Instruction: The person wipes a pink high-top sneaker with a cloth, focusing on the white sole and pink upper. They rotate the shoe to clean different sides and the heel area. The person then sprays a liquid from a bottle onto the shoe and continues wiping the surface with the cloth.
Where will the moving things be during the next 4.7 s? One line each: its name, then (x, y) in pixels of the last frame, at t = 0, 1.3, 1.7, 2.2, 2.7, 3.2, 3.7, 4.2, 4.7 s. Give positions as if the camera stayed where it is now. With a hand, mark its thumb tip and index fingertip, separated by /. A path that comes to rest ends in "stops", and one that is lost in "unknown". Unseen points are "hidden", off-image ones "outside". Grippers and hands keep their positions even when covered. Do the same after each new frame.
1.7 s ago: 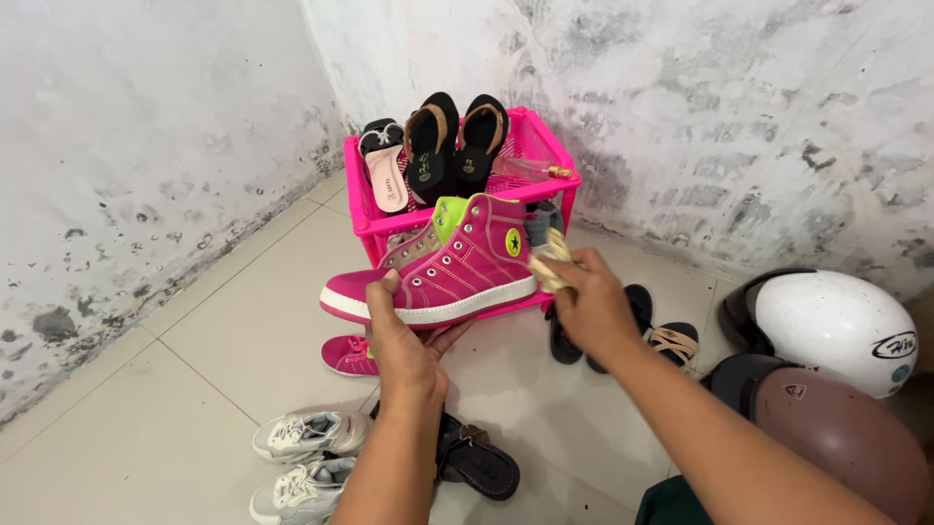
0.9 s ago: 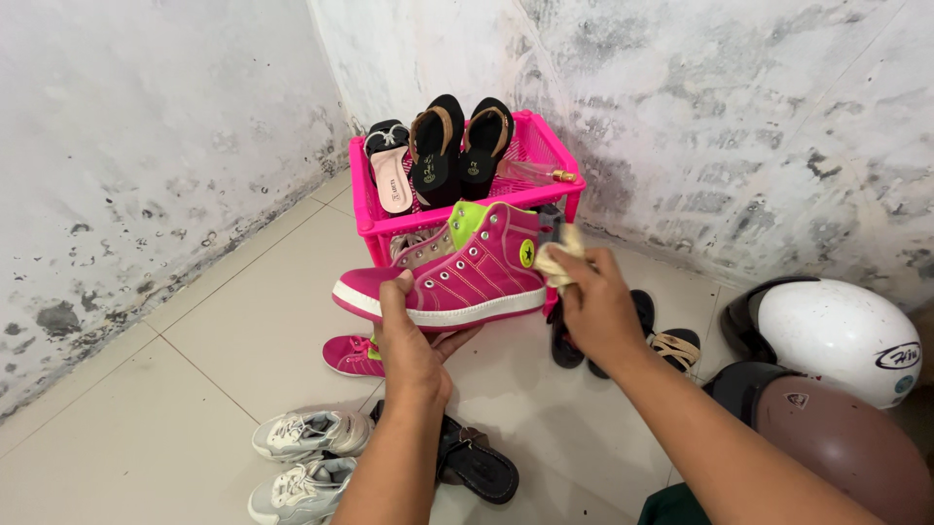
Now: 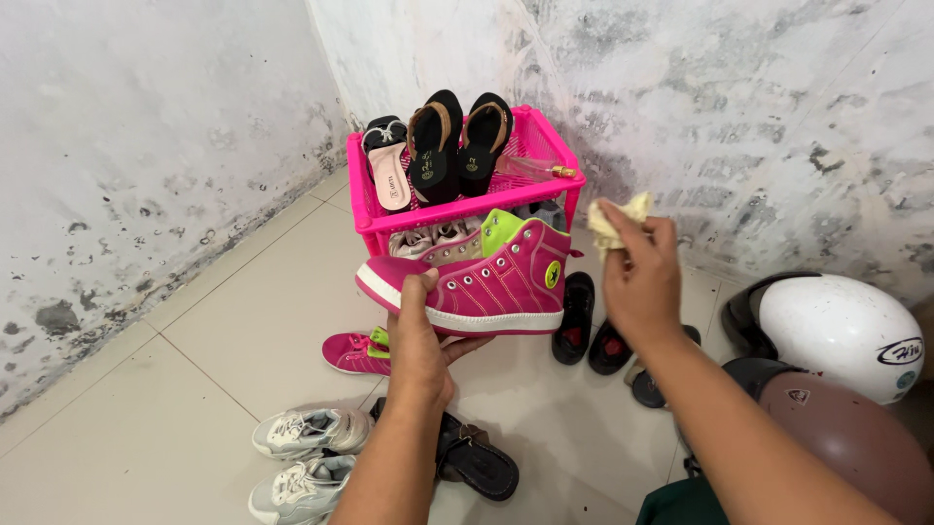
pink high-top sneaker: (474, 286) (446, 274) (450, 279) (459, 277) (462, 284) (460, 277) (469, 286) (451, 276) (444, 277)
pale yellow cloth: (616, 222) (497, 291) (500, 286) (534, 280) (524, 263) (494, 276) (584, 253) (478, 291) (519, 265)
left hand: (429, 273)/(437, 274) (396, 280)/(416, 275) (403, 280)/(425, 276) (416, 278)/(418, 274) (425, 278)/(420, 275) (451, 277)/(430, 262) (438, 279)/(425, 271) (418, 277)/(413, 274) (399, 282)/(419, 277)
right hand: (618, 251)/(602, 207) (493, 325)/(488, 285) (505, 319)/(484, 273) (525, 295)/(527, 268) (529, 297)/(505, 265) (502, 319)/(473, 285) (582, 268)/(566, 235) (493, 330)/(460, 291) (523, 305)/(507, 263)

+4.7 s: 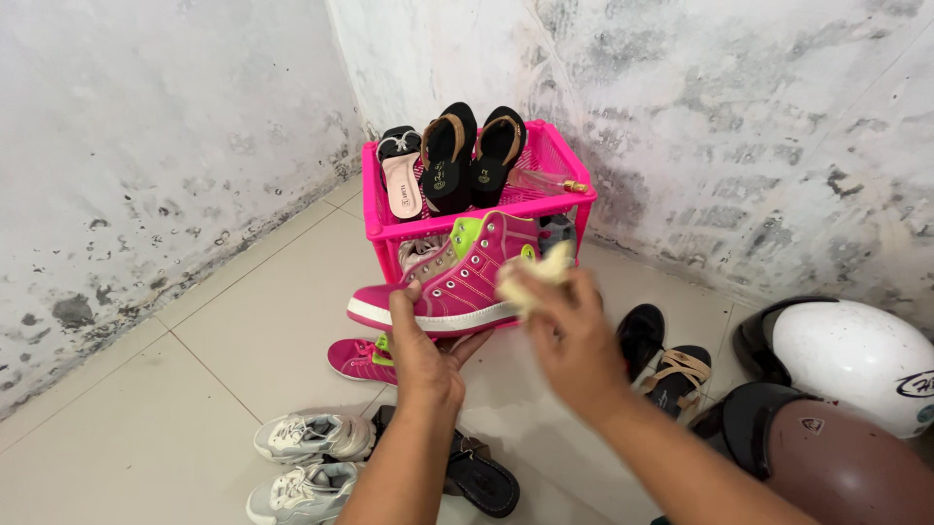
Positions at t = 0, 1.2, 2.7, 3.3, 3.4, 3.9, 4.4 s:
pink high-top sneaker: (457, 286) (465, 274) (468, 278) (481, 275) (484, 276) (478, 271) (464, 275)
pale yellow cloth: (533, 277) (472, 315) (537, 267) (605, 263) (596, 264) (553, 272) (587, 278)
left hand: (412, 289)/(432, 285) (408, 294)/(436, 285) (425, 292)/(442, 283) (427, 285)/(448, 278) (432, 287)/(452, 277) (426, 287)/(447, 276) (405, 285)/(429, 280)
right hand: (535, 318)/(521, 275) (486, 355)/(453, 317) (538, 311)/(520, 267) (605, 285)/(593, 248) (591, 283)/(579, 246) (555, 310)/(535, 272) (588, 285)/(588, 255)

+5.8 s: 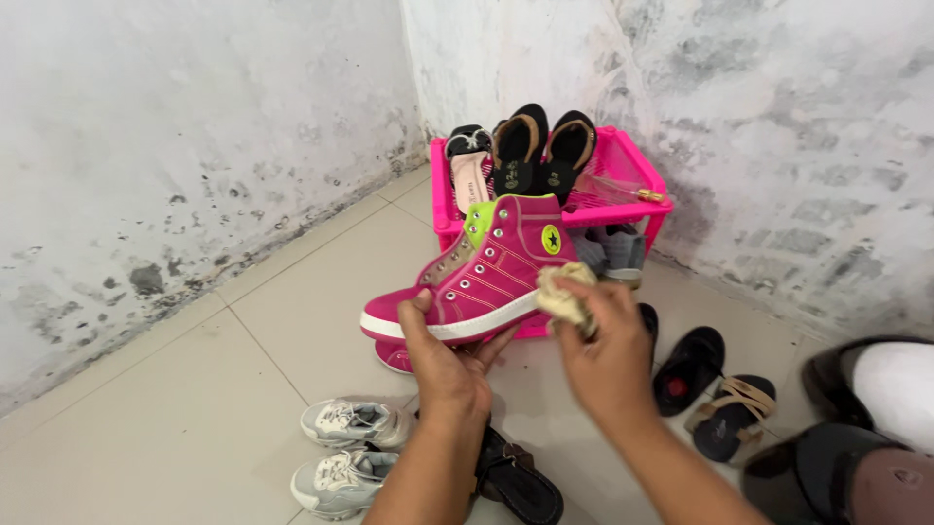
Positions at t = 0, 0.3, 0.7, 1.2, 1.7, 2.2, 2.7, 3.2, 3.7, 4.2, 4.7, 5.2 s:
pink high-top sneaker: (482, 280) (481, 275) (489, 285) (489, 293) (501, 296) (532, 305) (546, 297) (584, 289) (540, 290) (605, 297) (588, 268) (533, 263)
pale yellow cloth: (565, 293) (495, 325) (611, 267) (626, 286) (536, 331) (619, 320) (604, 313) (592, 324) (614, 312) (661, 307) (650, 301) (637, 293)
left hand: (420, 295)/(451, 284) (416, 296)/(447, 284) (420, 292)/(452, 292) (412, 300)/(449, 299) (473, 298)/(455, 304) (504, 295)/(482, 295) (509, 285)/(490, 280) (543, 299)/(529, 290) (516, 273)/(483, 273) (555, 288)/(525, 275) (493, 262)/(517, 282) (544, 277)/(499, 275)
right hand: (558, 321)/(556, 280) (515, 357)/(496, 320) (615, 295)/(608, 256) (627, 293)/(624, 268) (538, 369)/(525, 319) (621, 336)/(609, 298) (607, 346)/(587, 309) (589, 356)/(574, 309) (613, 333)/(605, 291) (609, 315)/(635, 268) (658, 320)/(654, 287) (641, 326)/(624, 277)

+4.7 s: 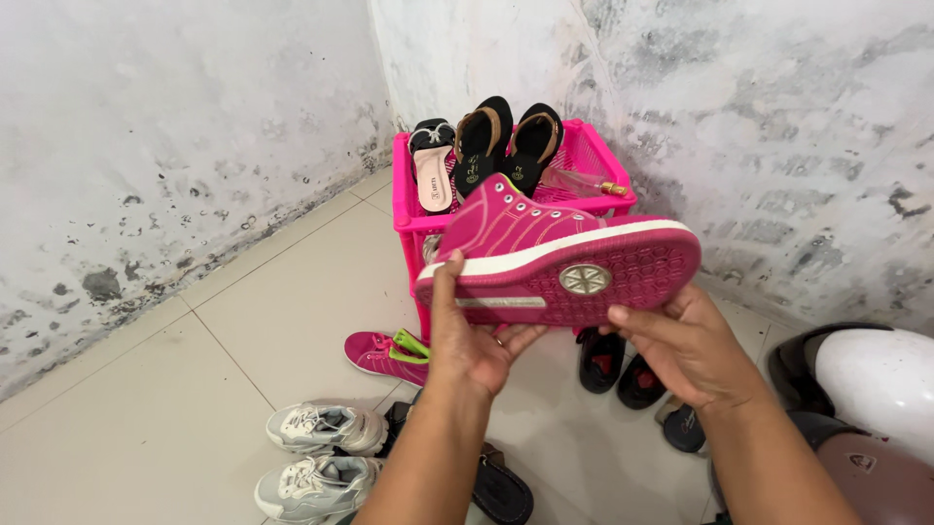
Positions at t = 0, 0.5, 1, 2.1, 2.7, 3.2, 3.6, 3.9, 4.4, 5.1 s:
pink high-top sneaker: (552, 260) (497, 255) (489, 251) (528, 259) (539, 269) (552, 284) (559, 302) (570, 299) (531, 280) (507, 265)
pale yellow cloth: (611, 291) (597, 283) (626, 309) (639, 263) (641, 258) (632, 272) (592, 278) (682, 257) (608, 321) (604, 336)
left hand: (455, 254)/(485, 276) (506, 269)/(463, 268) (489, 268)/(442, 261) (547, 278)/(488, 259) (562, 296)/(505, 268) (578, 315)/(517, 279) (592, 338)/(537, 290) (586, 323)/(530, 285) (537, 292)/(498, 260) (505, 274)/(466, 263)
right hand: (620, 310)/(616, 277) (602, 317)/(582, 267) (626, 321)/(617, 295) (628, 278)/(631, 246) (634, 282)/(635, 247) (626, 295)/(617, 256) (609, 313)/(575, 274) (672, 282)/(664, 237) (616, 351)/(588, 324) (609, 359)/(586, 330)

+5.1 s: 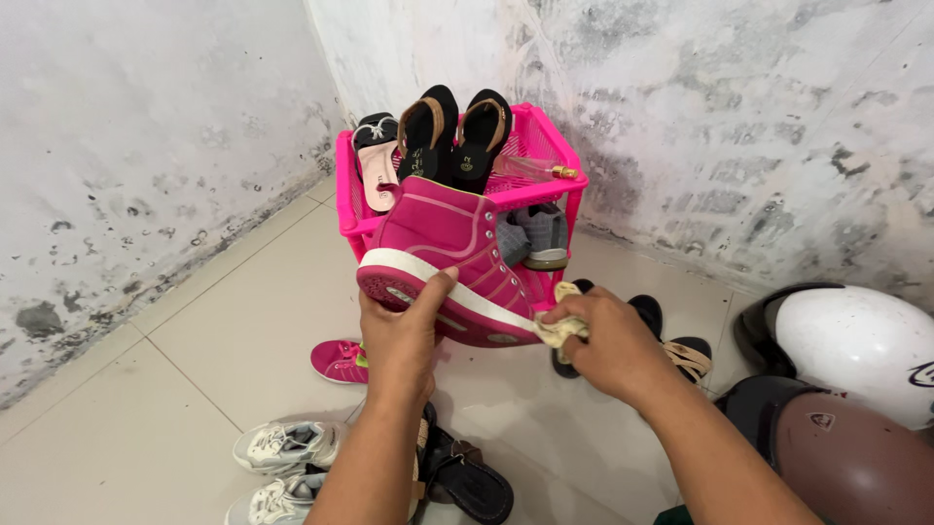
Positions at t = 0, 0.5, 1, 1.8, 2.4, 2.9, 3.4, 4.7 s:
pink high-top sneaker: (452, 262) (497, 297) (444, 257) (425, 246) (438, 257) (439, 274) (437, 269) (440, 260)
pale yellow cloth: (560, 322) (514, 285) (504, 296) (566, 258) (578, 298) (540, 270) (546, 271) (509, 319)
left hand: (449, 272)/(411, 264) (523, 321)/(472, 283) (451, 264)/(414, 266) (393, 253)/(375, 254) (359, 262)/(387, 275) (413, 270)/(400, 287) (423, 266)/(393, 280) (367, 273)/(392, 280)
right hand: (567, 345)/(542, 319) (538, 319)/(497, 277) (526, 331)/(489, 294) (582, 287)/(551, 257) (583, 291)/(567, 278) (540, 298)/(526, 257) (544, 300)/(529, 264) (519, 310)/(501, 303)

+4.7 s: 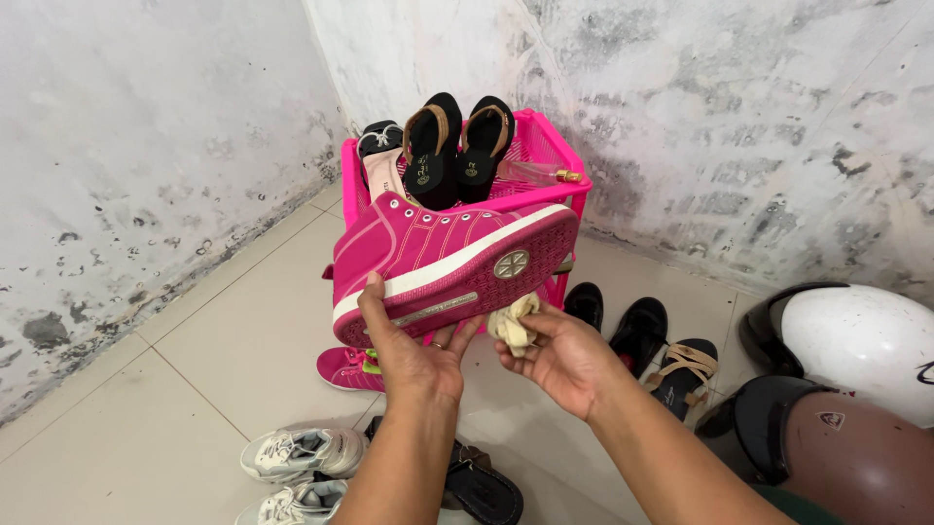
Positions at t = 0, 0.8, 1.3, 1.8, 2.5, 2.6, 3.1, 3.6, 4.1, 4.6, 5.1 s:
pink high-top sneaker: (445, 265) (437, 258) (442, 259) (452, 261) (468, 260) (461, 257) (457, 254) (462, 252) (445, 253) (443, 253) (468, 258)
pale yellow cloth: (514, 324) (504, 300) (553, 288) (515, 280) (536, 271) (548, 281) (532, 285) (536, 273) (569, 279) (527, 302) (530, 279)
left hand: (374, 278)/(397, 286) (450, 273)/(409, 274) (448, 268)/(402, 262) (465, 278)/(421, 272) (485, 282)/(436, 265) (471, 277)/(420, 266) (470, 274)/(419, 262) (479, 277)/(425, 260) (450, 270)/(400, 262) (457, 269)/(402, 260) (497, 281)/(447, 268)
right hand: (524, 315)/(506, 308) (507, 328)/(481, 289) (564, 312)/(542, 279) (525, 310)/(499, 272) (546, 301)/(521, 256) (553, 309)/(529, 272) (539, 313)/(519, 274) (530, 302)/(530, 253) (570, 298)/(577, 239) (543, 322)/(522, 289) (533, 301)/(517, 265)

